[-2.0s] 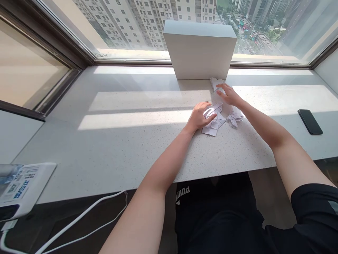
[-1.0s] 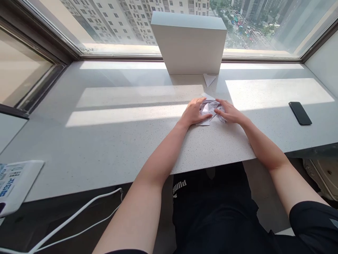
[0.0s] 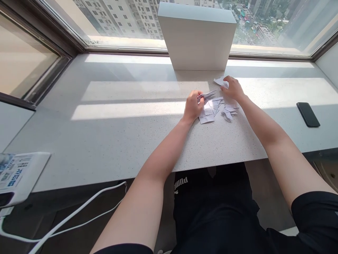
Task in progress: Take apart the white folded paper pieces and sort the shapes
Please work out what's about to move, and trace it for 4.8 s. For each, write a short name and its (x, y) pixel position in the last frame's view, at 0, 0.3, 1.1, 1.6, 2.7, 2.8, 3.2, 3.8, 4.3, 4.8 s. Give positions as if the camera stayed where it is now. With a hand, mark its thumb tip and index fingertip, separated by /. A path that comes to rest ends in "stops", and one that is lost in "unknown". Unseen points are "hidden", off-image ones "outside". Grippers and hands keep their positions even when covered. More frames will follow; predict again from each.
pile of white folded paper pieces: (215, 110) (215, 110) (216, 108) (214, 98) (217, 117) (217, 117) (216, 121) stops
left hand: (201, 98)/(202, 97) (203, 100)/(204, 98) (218, 115)/(209, 96) (202, 95)/(198, 83) (213, 114)/(211, 100) (211, 110)/(211, 101) (208, 98)/(206, 102) (207, 98)/(204, 93) (206, 89)/(204, 89) (209, 98)/(202, 96)
right hand: (219, 85)/(220, 80) (221, 84)/(219, 85) (218, 118)/(215, 100) (207, 111)/(209, 94) (217, 110)/(211, 106) (217, 104)/(214, 105) (229, 90)/(230, 86) (224, 105)/(222, 99) (229, 85)/(228, 90) (224, 96)/(222, 97)

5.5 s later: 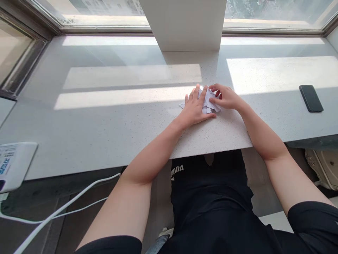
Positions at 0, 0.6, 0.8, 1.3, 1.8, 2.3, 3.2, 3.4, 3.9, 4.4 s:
pile of white folded paper pieces: (208, 102) (208, 99) (207, 98) (208, 99) (207, 100) (209, 102) (154, 89) (121, 92) (116, 93) (116, 93)
left hand: (218, 117)/(210, 87) (217, 112)/(207, 86) (217, 112)/(206, 85) (210, 106)/(205, 84) (203, 92)/(195, 72) (217, 113)/(213, 83) (169, 77)/(160, 76) (139, 78)/(121, 78) (140, 71)/(107, 66) (197, 101)/(193, 89)
right hand: (209, 100)/(206, 91) (207, 96)/(208, 87) (206, 97)/(208, 87) (211, 82)/(216, 80) (212, 83)/(220, 82) (215, 88)/(213, 86) (214, 84)/(215, 82) (216, 82)/(217, 80) (222, 81)/(221, 78) (212, 93)/(213, 84)

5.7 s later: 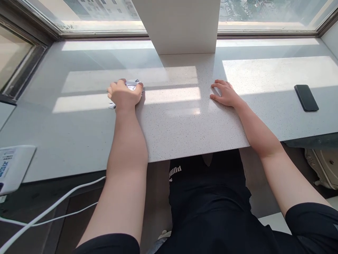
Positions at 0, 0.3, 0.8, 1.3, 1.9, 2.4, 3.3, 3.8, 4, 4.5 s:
pile of white folded paper pieces: (128, 90) (178, 93) (196, 102) (199, 103) (205, 108) stops
white folded paper square: hidden hidden hidden hidden hidden (209, 97) (193, 81) (189, 81) stops
left hand: (141, 86)/(128, 82) (187, 96)/(181, 86) (214, 108)/(212, 92) (190, 90)/(186, 85) (198, 96)/(195, 91) (200, 92)/(197, 89) (190, 79)/(186, 80) (186, 77)/(182, 84) (187, 77)/(182, 84) (189, 80)/(184, 85)
right hand: (209, 96)/(208, 87) (209, 96)/(208, 87) (211, 89)/(210, 85) (205, 99)/(204, 92) (208, 107)/(209, 102) (208, 93)/(215, 94) (203, 94)/(199, 83) (212, 106)/(213, 102) (214, 107)/(216, 102) (213, 101)/(221, 96)

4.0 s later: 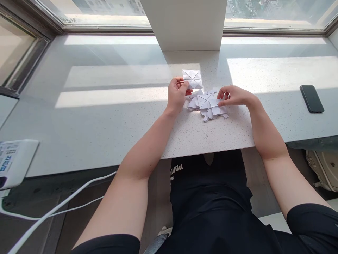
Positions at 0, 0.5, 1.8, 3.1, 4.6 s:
white folded paper square: (193, 79) (194, 80) (201, 83) (195, 78) (207, 92)
white folded paper square: (216, 105) (216, 99) (202, 82) hidden hidden
left hand: (190, 75)/(186, 81) (192, 77)/(187, 83) (199, 78)/(193, 86) (191, 75)/(185, 83) (199, 94)/(198, 94)
right hand: (217, 106)/(219, 101) (217, 100)/(225, 95) (205, 93)/(201, 86) (207, 100)/(209, 96) (206, 92)/(208, 85)

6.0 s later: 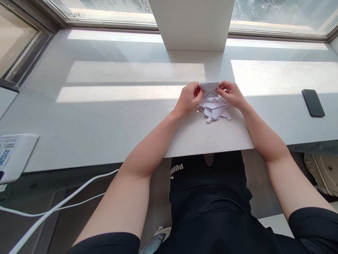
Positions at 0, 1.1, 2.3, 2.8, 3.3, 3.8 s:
white folded paper square: (210, 90) (220, 57) (218, 55) stops
white paper airplane: hidden hidden hidden (203, 93) (191, 81) (188, 78)
left hand: (209, 88)/(201, 94) (195, 78)/(194, 87) (203, 102)/(200, 97) (201, 95)/(195, 94) (193, 77)/(187, 83) (186, 73)/(183, 81)
right hand: (210, 90)/(215, 91) (215, 57)/(224, 52) (209, 118)/(205, 101) (213, 107)/(212, 99) (214, 104)/(213, 96) (214, 103)/(215, 101)

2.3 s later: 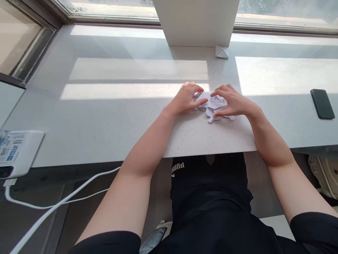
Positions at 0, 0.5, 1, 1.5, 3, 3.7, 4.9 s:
white paper airplane: hidden (205, 91) (194, 79) (190, 76) (179, 70) (188, 73) (211, 93)
white paper airplane: hidden hidden hidden (223, 106) (225, 105) (225, 83) (213, 93)
left hand: (205, 101)/(202, 96) (203, 94)/(197, 93) (195, 74)/(189, 81) (189, 71)/(185, 78) (181, 63)/(182, 72) (188, 67)/(188, 74) (212, 85)/(209, 95)
right hand: (211, 118)/(208, 100) (215, 107)/(214, 98) (216, 103)/(216, 94) (216, 102)/(217, 100) (230, 110)/(232, 102) (223, 94)/(227, 93) (213, 96)/(206, 79)

